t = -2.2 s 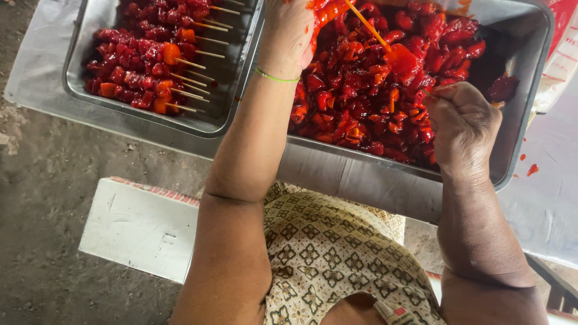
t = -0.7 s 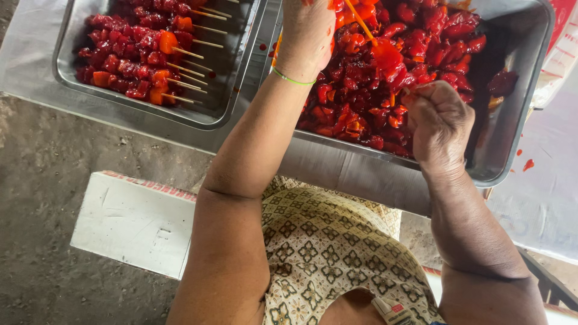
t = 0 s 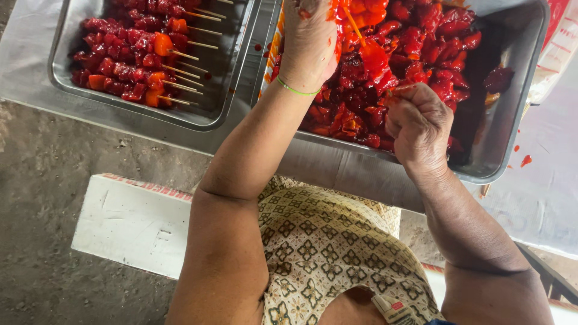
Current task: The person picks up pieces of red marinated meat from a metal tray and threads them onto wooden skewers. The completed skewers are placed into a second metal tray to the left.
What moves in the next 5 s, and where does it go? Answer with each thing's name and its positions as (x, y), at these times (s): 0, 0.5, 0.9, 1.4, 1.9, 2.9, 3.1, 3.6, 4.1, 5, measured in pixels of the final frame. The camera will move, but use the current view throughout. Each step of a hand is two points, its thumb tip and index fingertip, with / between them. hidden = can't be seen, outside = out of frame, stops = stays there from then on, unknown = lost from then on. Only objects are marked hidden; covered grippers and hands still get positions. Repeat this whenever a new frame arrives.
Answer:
wooden skewer loaded with red meat: (370, 52) (375, 54) (393, 50) (460, 40) (480, 41) (396, 37) (390, 39) (392, 37) (392, 35) (387, 33)
left hand: outside/(325, 15) (362, 14)/(368, 7) (387, 15)/(400, 12) (365, 26)/(370, 14) (345, 67)/(341, 70) outside outside (321, 4)/outside unknown
right hand: (401, 104)/(395, 100) (398, 103)/(396, 98) (409, 95)/(407, 93) (474, 78)/(471, 70) (496, 74)/(491, 72) (439, 88)/(434, 88) (436, 89)/(432, 88) (435, 88)/(430, 92) (429, 86)/(427, 87) (429, 85)/(427, 90)

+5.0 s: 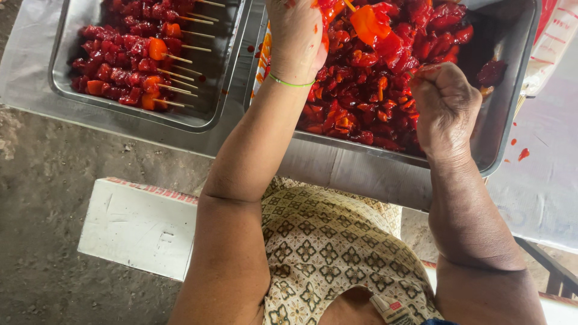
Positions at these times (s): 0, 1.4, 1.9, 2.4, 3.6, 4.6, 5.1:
wooden skewer loaded with red meat: (377, 31) (378, 32) (459, 33) (465, 33) (472, 29) (466, 11) (431, 1)
left hand: (301, 5)/(303, 5) (335, 9)/(346, 3) (337, 21)/(337, 14) (297, 80)/(296, 78) (358, 58)/(359, 60) (324, 57)/(318, 58) outside
right hand: (422, 83)/(420, 88) (416, 82)/(415, 85) (473, 68)/(474, 65) (477, 70)/(480, 70) (484, 70)/(487, 65) (482, 75)/(485, 69) (465, 78)/(462, 70)

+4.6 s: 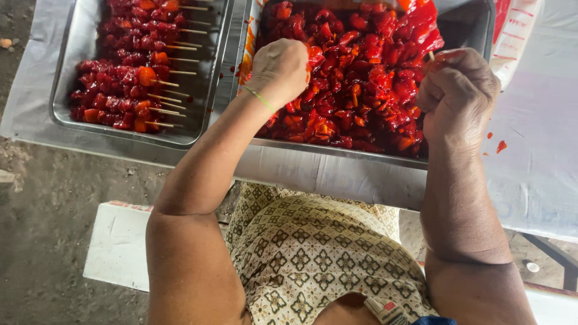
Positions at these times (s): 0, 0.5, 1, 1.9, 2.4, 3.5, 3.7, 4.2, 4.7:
wooden skewer loaded with red meat: (416, 14) (383, 8) (350, 33) (342, 37) (337, 42) (327, 46) (327, 45) (339, 38) (337, 41)
left hand: (300, 68)/(294, 70) outside outside outside (288, 13)/outside (287, 32)/(290, 12) (286, 15)/(292, 15) (321, 24)/(337, 9) (333, 32)/(344, 13)
right hand: (442, 70)/(443, 64) (426, 74)/(422, 68) (404, 83)/(400, 85) (398, 86)/(394, 88) (392, 92)/(385, 89) (375, 94)/(372, 94) (375, 94)/(371, 96) (375, 88)/(374, 90) (378, 91)/(372, 88)

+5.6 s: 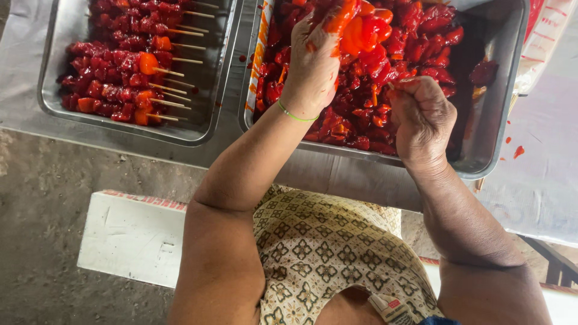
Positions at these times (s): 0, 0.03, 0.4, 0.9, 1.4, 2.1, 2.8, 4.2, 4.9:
wooden skewer loaded with red meat: (359, 38) (360, 37) (362, 40) (354, 44) (368, 42) (181, 54) (164, 62) (182, 61) (182, 61)
left hand: (343, 9)/(362, 7) (343, 12)/(364, 10) outside outside (342, 19)/(316, 9) (126, 33)/(102, 16) (142, 40)/(140, 36) (403, 113)/(404, 93) (424, 94)/(434, 71)
right hand: (398, 95)/(396, 94) (399, 95)/(396, 94) (404, 96)/(401, 96) (405, 100)/(400, 94) (420, 95)/(413, 90) (244, 68)/(242, 70) (202, 66)/(195, 61) (519, 156)/(521, 152) (527, 169)/(525, 172)

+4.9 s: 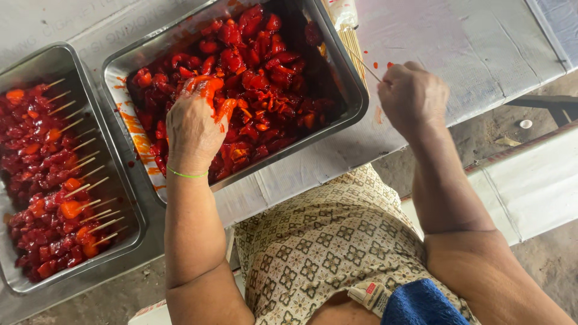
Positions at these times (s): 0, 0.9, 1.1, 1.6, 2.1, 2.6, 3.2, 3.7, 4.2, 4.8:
thin wooden skewer: (368, 70) hidden hidden hidden hidden hidden hidden (272, 8) (272, 10) (262, 13)
left hand: (231, 101)/(220, 82) (178, 91)/(171, 91) (208, 72)/(201, 58) (283, 64)/(273, 48) (196, 118)/(191, 116) (244, 60)/(249, 53) (214, 70)/(207, 72) (193, 101)/(179, 101) (187, 113)/(183, 110) (172, 104)/(170, 99)
right hand: (385, 83)/(388, 85) outside/(305, 16) (304, 11)/(303, 27) (313, 9)/(309, 11) (290, 9)/(296, 25) (280, 8)/(288, 25) (289, 18)/(286, 30) (283, 16)/(281, 14) (281, 18)/(279, 17) (273, 24)/(273, 28)

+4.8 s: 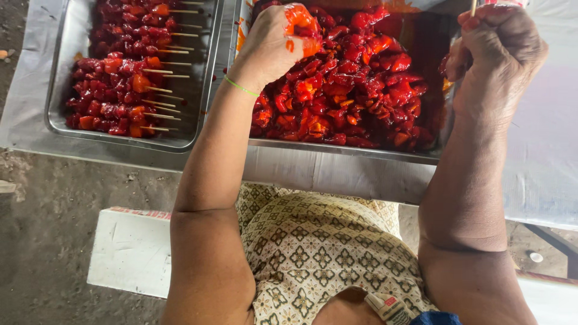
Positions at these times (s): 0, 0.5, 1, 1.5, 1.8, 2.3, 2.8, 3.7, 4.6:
thin wooden skewer: (473, 5) (439, 9) (349, 23) (333, 35) (335, 37) (338, 35) (335, 31) (328, 29) (337, 39)
red marinated meat piece: hidden (303, 23) outside (287, 6) (287, 8) (286, 11) (291, 8) (295, 1) (351, 37)
left hand: (307, 40)/(309, 34) (280, 20)/(299, 7) outside/(281, 3) outside/(266, 7) unknown
right hand: (472, 22)/(470, 25) (448, 42)/(443, 34) (395, 65)/(390, 62) (386, 74)/(379, 75) (383, 73)/(382, 75) (385, 71)/(380, 74) (382, 76)/(375, 69) (368, 79)/(362, 71) (365, 78)/(356, 71)

